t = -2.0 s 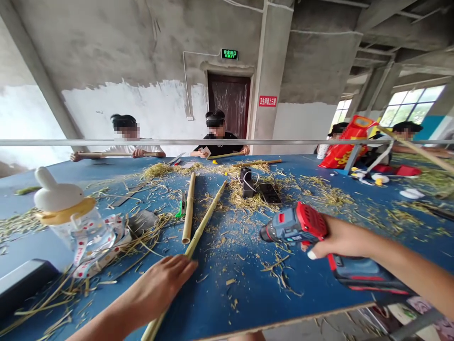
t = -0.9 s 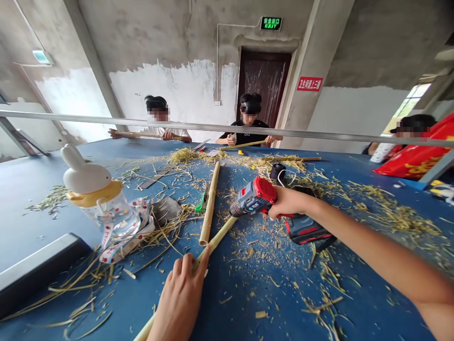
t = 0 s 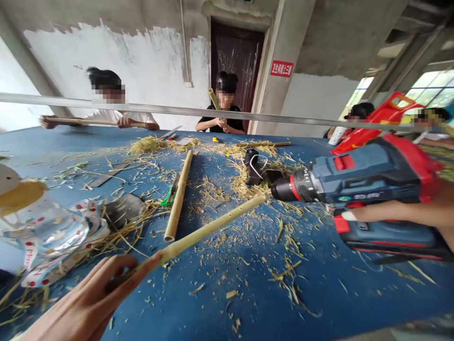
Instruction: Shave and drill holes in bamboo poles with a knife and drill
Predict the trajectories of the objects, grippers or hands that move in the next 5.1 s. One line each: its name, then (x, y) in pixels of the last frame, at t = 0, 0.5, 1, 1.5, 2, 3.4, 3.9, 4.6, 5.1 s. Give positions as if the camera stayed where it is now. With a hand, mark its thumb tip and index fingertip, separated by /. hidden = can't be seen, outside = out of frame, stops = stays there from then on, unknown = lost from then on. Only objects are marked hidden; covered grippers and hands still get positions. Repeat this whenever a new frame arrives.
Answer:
red and blue cordless drill: (292, 206) (350, 226) (335, 229) (334, 223) (330, 228) (331, 223) (331, 222) (330, 221) (321, 216)
long thin bamboo pole: (210, 239) (232, 240) stops

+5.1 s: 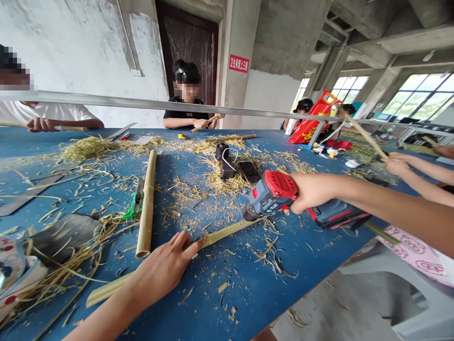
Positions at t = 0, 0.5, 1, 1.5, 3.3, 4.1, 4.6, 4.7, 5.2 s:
red and blue cordless drill: (291, 196) (276, 191) (259, 188) (258, 187) (258, 187) (262, 189) stops
right hand: (298, 210)/(292, 208) (287, 205)/(282, 202) (278, 197)/(272, 196) (277, 197)/(271, 195) (277, 197)/(270, 196) (280, 199)/(274, 197) stops

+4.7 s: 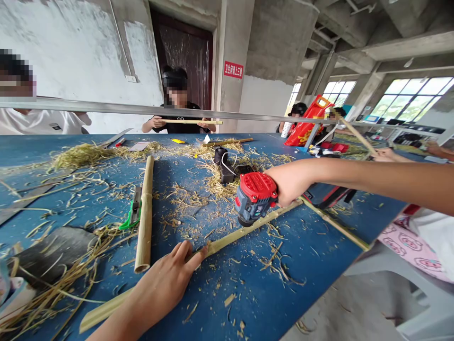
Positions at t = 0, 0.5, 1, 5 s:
red and blue cordless drill: (268, 193) (268, 193) (271, 198) (273, 211)
long thin bamboo pole: (219, 244) (218, 244) (218, 246) (220, 254)
left hand: (187, 265)/(210, 249) (187, 266)/(209, 250) (187, 266)/(209, 251) (190, 274)/(211, 259)
right hand: (286, 204)/(280, 202) (286, 206)/(278, 201) (287, 212)/(282, 208) (290, 232)/(277, 223)

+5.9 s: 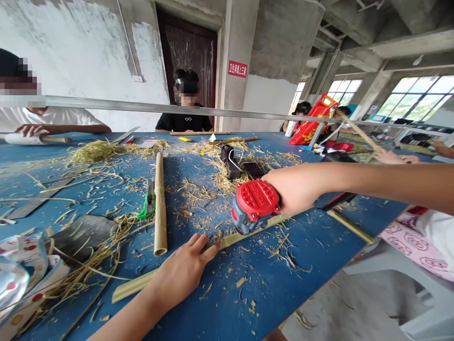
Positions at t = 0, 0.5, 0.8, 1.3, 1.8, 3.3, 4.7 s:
red and blue cordless drill: (267, 202) (264, 202) (264, 201) (269, 200) (272, 208) (298, 211) (296, 207)
right hand: (284, 213)/(275, 209) (282, 210)/(270, 209) (279, 212)/(268, 209) (284, 215)/(271, 210) (284, 221)/(275, 216) (308, 223)/(302, 215) (307, 219)/(299, 212)

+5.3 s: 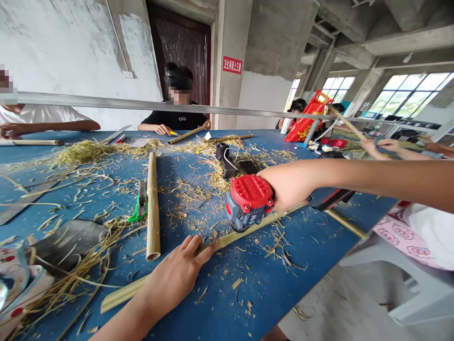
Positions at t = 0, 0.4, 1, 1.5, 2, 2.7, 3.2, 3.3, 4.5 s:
red and blue cordless drill: (262, 199) (264, 196) (266, 205) (271, 210) (328, 198) (375, 164) (342, 168) (339, 169) (322, 187)
long thin bamboo pole: (224, 241) (223, 241) (223, 241) (223, 242) (225, 242) (240, 233) (237, 228) (235, 229) (229, 219)
left hand: (198, 260)/(221, 243) (198, 259)/(219, 244) (199, 259)/(220, 245) (200, 259)/(219, 245) (202, 259)/(219, 245) (207, 259)/(221, 241) (205, 254)/(216, 235) (204, 253)/(216, 234) (243, 247)/(231, 245)
right hand: (281, 208)/(272, 206) (280, 211)/(271, 207) (282, 217)/(272, 213) (290, 227)/(281, 222) (320, 214)/(308, 205) (366, 157)/(373, 155) unknown

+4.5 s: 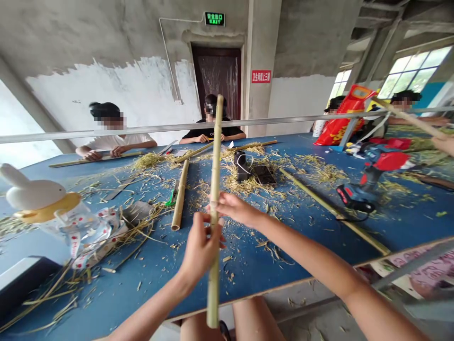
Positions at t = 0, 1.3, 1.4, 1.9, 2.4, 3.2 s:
long thin bamboo pole: (215, 204) (215, 185) (214, 185) (215, 184) (216, 188) (213, 189)
green utility knife: (172, 197) (164, 153) (173, 157) (175, 166) (177, 169) (156, 160)
left hand: (219, 222)/(214, 221) (162, 161)/(166, 162) (169, 164)/(171, 161) (173, 170)/(176, 167) (175, 174)/(176, 169) (154, 168)/(154, 168)
right hand: (217, 206)/(213, 200) (224, 204)/(222, 206) (225, 204)/(221, 203) (226, 206)/(221, 199) (225, 208)/(222, 204) (222, 211)/(221, 208)

